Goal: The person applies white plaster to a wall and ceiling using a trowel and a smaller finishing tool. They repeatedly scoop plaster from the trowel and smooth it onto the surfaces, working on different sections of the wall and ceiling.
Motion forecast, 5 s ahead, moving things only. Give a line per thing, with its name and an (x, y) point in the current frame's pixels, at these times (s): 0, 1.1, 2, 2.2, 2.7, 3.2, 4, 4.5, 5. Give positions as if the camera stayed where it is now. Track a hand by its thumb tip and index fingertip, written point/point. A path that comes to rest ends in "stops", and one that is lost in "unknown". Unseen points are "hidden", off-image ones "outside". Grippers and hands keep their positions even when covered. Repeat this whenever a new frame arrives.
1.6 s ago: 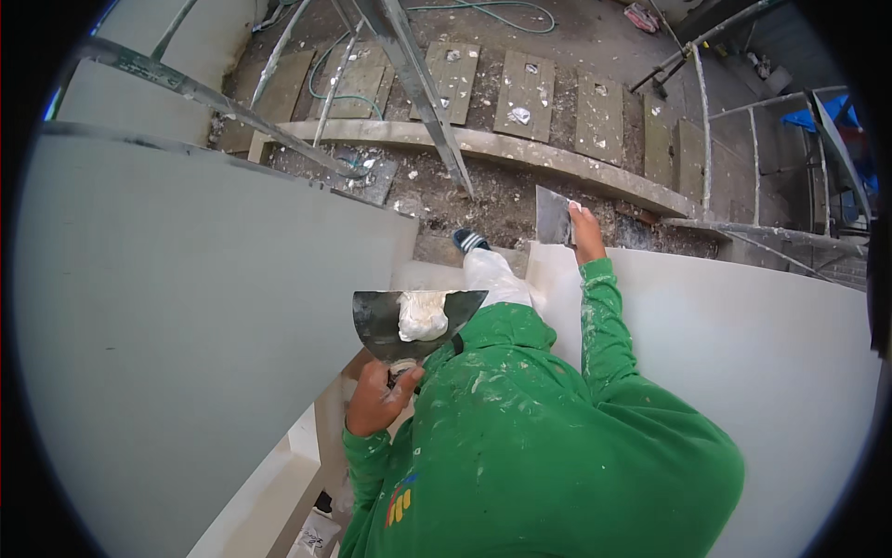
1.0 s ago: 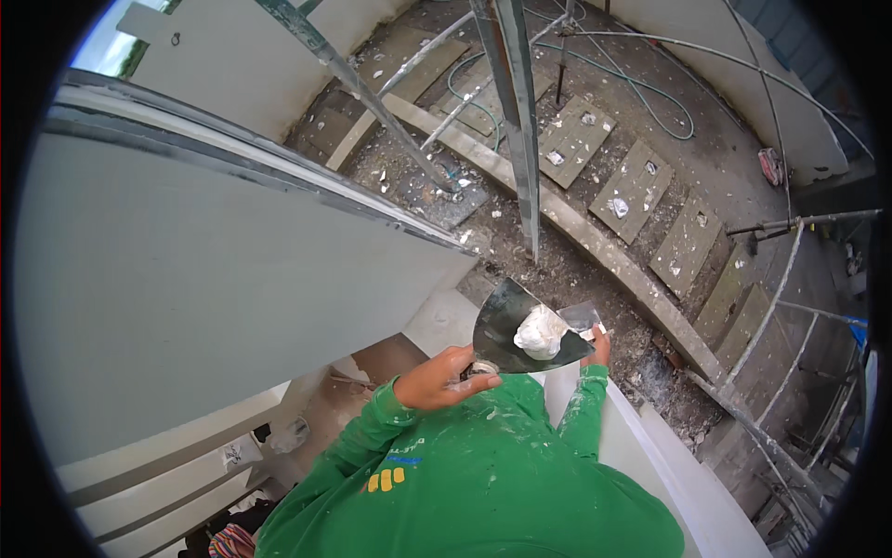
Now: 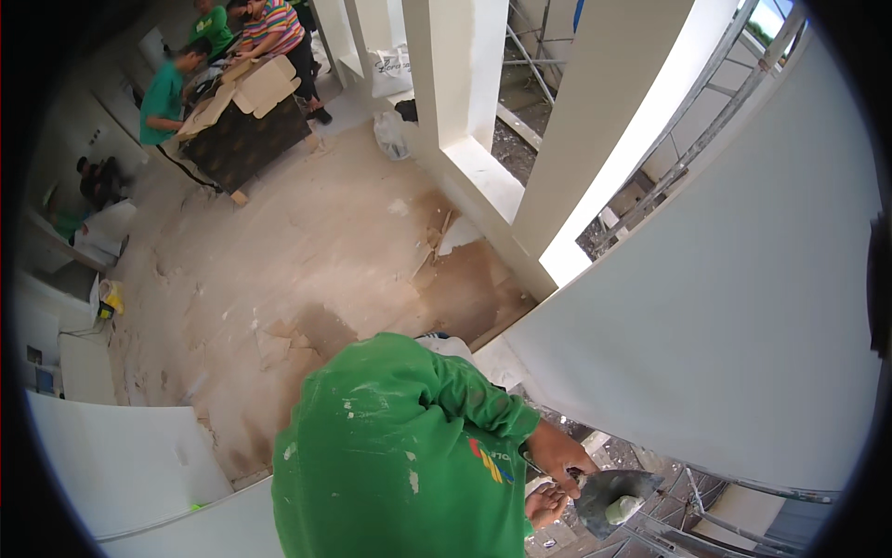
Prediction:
wide putty knife with black and yellow handle: (606, 498) (607, 465) (590, 471) (589, 472) (603, 474) (667, 474) (656, 465) (632, 497) outside
small rectangular metal scraper with pale grip: hidden hidden (613, 477) (615, 471) (628, 477) (679, 482) (662, 478) (640, 510) outside
left hand: (572, 493)/(586, 483) (583, 471)/(575, 457) (564, 479)/(565, 469) (563, 485)/(565, 475) (578, 486)/(585, 472) (651, 484)/(663, 465) (644, 464)/(654, 455) (618, 493)/(629, 490) (594, 554)/(604, 555)
right hand: (568, 501)/(569, 491) (699, 535)/(718, 529) (741, 512)/(747, 518) (755, 507)/(760, 511) (730, 527)/(752, 522) (456, 487)/(455, 491) (478, 532)/(476, 531) outside/(540, 556) (568, 553)/(588, 543)

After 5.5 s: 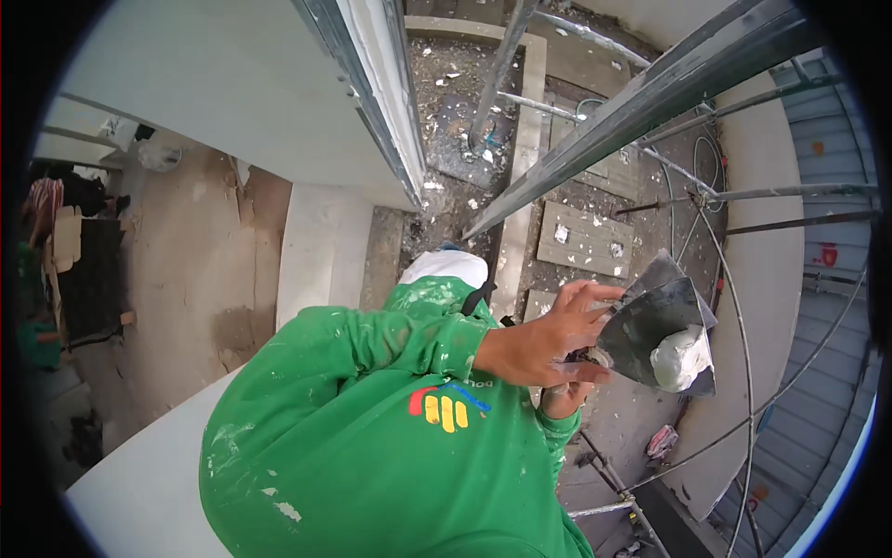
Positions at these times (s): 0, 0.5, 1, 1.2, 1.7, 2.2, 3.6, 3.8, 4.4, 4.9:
wide putty knife with black and yellow handle: (648, 342) (582, 250) (500, 191) (443, 240) (365, 280) (541, 229) (537, 213) (535, 216) (519, 200) (484, 160)
small rectangular metal scraper with pale grip: (655, 283) (433, 162) (356, 228) (378, 293) (211, 367) (344, 301) (381, 224) (395, 207) (353, 150) (287, 299)
left hand: (601, 388)/(616, 351) (429, 276)/(429, 196) (338, 259)/(308, 214) (355, 304)/(340, 266) (225, 415)/(199, 400) (344, 308)/(336, 307) (383, 222)/(376, 217) (400, 206)/(391, 202) (363, 140)/(339, 137) (286, 309)/(263, 282)
right hand: (537, 380)/(555, 349) (521, 322)/(540, 255) (480, 229)/(461, 186) (481, 234)/(434, 231) (416, 307)/(394, 315) (554, 279)/(522, 240) (548, 247)/(534, 235) (545, 248)/(531, 232) (539, 240)/(520, 227) (520, 224)/(488, 205)

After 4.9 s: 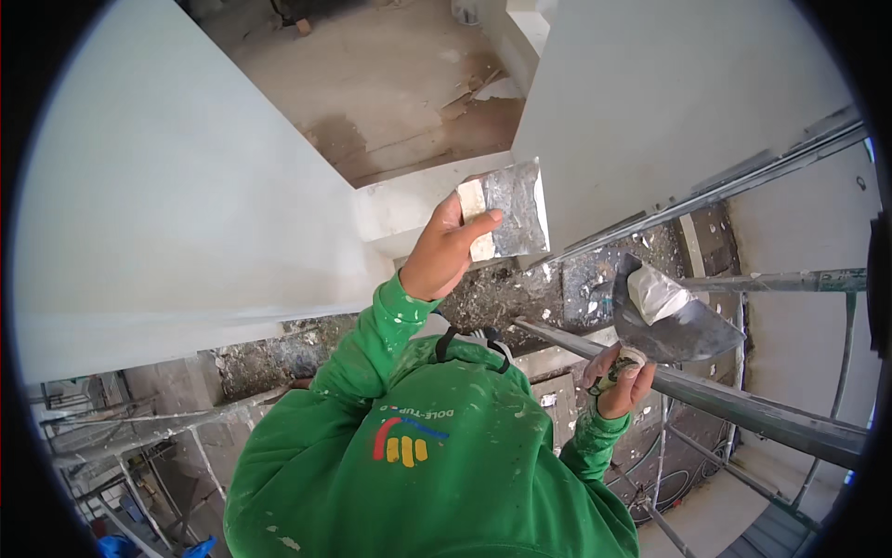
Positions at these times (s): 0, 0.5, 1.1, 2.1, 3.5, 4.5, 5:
wide putty knife with black and yellow handle: (661, 324) (556, 218) (464, 246) (438, 312) (568, 331) (508, 277) (540, 268)
small rectangular metal scraper with pale grip: (505, 212) (417, 276) (352, 276) (384, 301) (485, 262) (457, 268) (440, 282)
left hand: (500, 215)/(506, 183) (395, 267)/(408, 236) (309, 263)/(321, 217) (362, 287)/(379, 266) (477, 257)/(480, 250) (452, 267)/(448, 256) (434, 280)/(431, 270)
right hand: (633, 370)/(627, 341) (534, 267)/(526, 250) (499, 230)/(460, 230) (469, 327)/(455, 298) (546, 338)/(551, 326) (504, 307)/(510, 287) (532, 284)/(538, 276)

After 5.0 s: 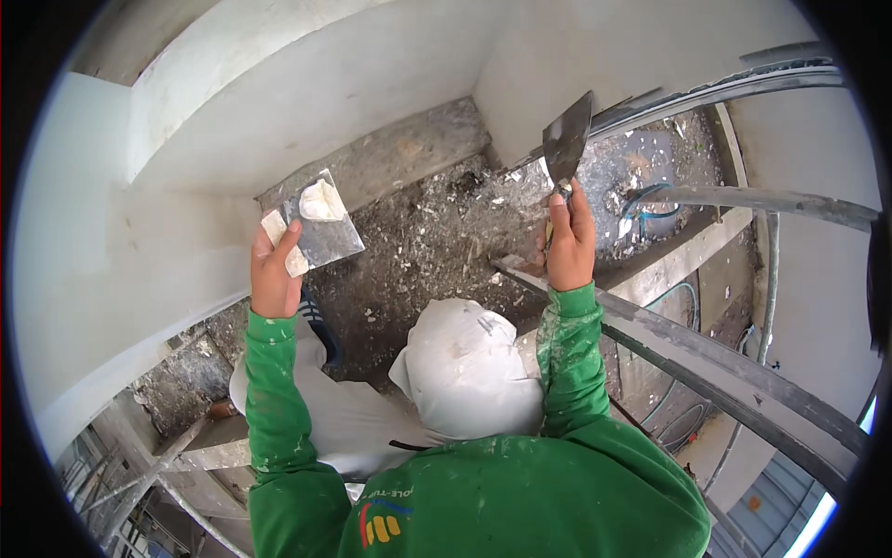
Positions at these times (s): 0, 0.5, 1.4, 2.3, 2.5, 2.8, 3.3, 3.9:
wide putty knife with black and yellow handle: (564, 151) (535, 102) (539, 191) (709, 237) (703, 228) (711, 240) (722, 257) (669, 222)
small rectangular metal scraper with pale grip: (314, 225) (288, 250) (380, 202) (494, 163) (499, 162) (508, 154) (567, 113) (412, 29)
left hand: (294, 224)/(288, 199) (270, 254)/(267, 231) (365, 202)/(362, 179) (489, 156)/(478, 144) (498, 156)/(487, 145) (514, 150)/(501, 134) (573, 98)/(551, 91) (392, 16)/outside
right hand: (552, 192)/(556, 171) (534, 158)/(544, 139) (537, 276)/(546, 241) (667, 316)/(667, 275) (667, 307)/(666, 268) (672, 317)/(671, 277) (669, 338)/(667, 296) (644, 318)/(627, 282)

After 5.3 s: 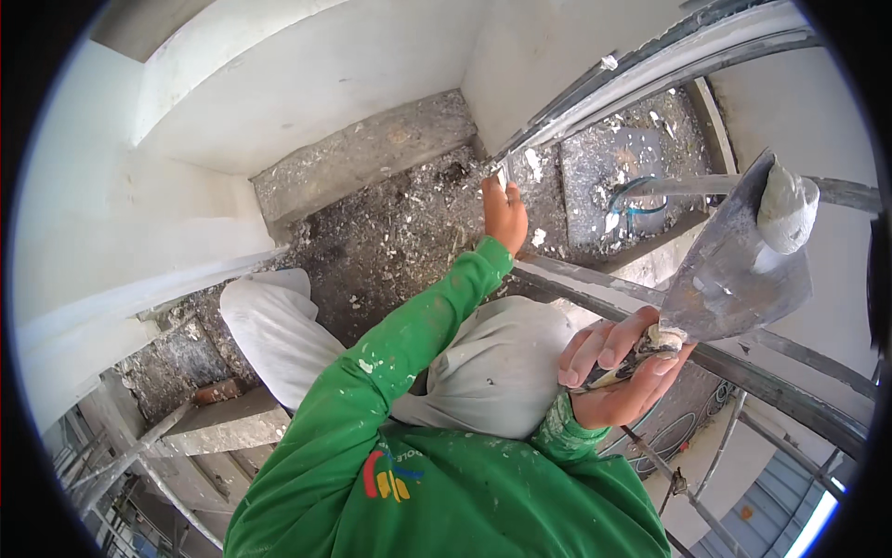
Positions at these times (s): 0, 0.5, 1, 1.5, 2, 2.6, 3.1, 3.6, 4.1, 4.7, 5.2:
wide putty knife with black and yellow handle: (725, 279) (723, 282) (716, 272) (658, 221) (702, 243) (706, 260) (702, 252) (720, 270) (720, 298) (661, 235) (447, 113)
small rectangular metal scraper with pale grip: (502, 176) (527, 149) (483, 157) (260, 66) (425, 186) (486, 140) (564, 25) (455, 119) (501, 116) outside (163, 16)
left hand: (511, 186)/(506, 171) (537, 168)/(527, 140) (491, 178)/(483, 159) (249, 80)/(249, 65) (421, 183)/(420, 174) (491, 137)/(486, 126) (583, 44)/(561, 34) (456, 109)/(459, 107) (507, 116)/(505, 105) outside (88, 149)/(104, 81)
right hand: (671, 361)/(669, 307) (666, 366)/(667, 307) (667, 360)/(670, 300) (633, 315)/(634, 254) (666, 335)/(660, 277) (670, 339)/(670, 289) (661, 337)/(655, 298) (674, 350)/(678, 289) (671, 365)/(676, 315) (618, 326)/(613, 280) (494, 242)/(448, 199)

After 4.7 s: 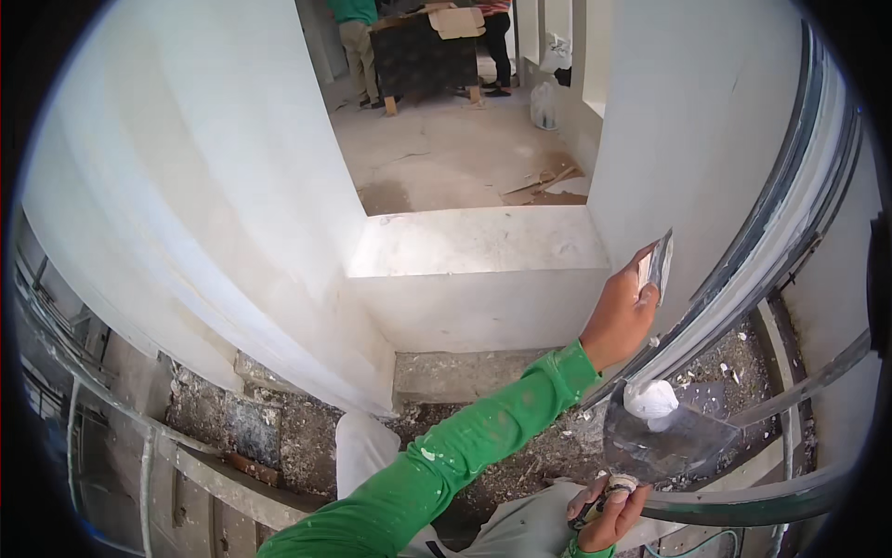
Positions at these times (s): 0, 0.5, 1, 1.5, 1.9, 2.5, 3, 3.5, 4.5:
wide putty knife with black and yellow handle: (661, 439) (561, 368) (561, 383) (550, 387) (523, 377) (505, 417) (493, 430) (503, 465) (548, 469)
small rectangular metal scraper with pale grip: (656, 268) (471, 269) (453, 352) (409, 329) (461, 340) (404, 365) (514, 364) (560, 388) (670, 306)
left hand: (646, 286)/(645, 247) (427, 302)/(426, 267) (423, 342)/(438, 331) (369, 317)/(388, 299) (420, 344)/(429, 319) (381, 340)/(403, 333) (502, 355)/(510, 351) (559, 377)/(563, 373) (676, 275)/(680, 284)
right hand: (626, 492)/(629, 469) (566, 427)/(551, 406) (549, 426)/(545, 393) (557, 412)/(551, 392) (545, 432)/(533, 438) (550, 436)/(529, 413) (500, 484)/(495, 458) (526, 503)/(529, 457) (529, 505)/(532, 482)

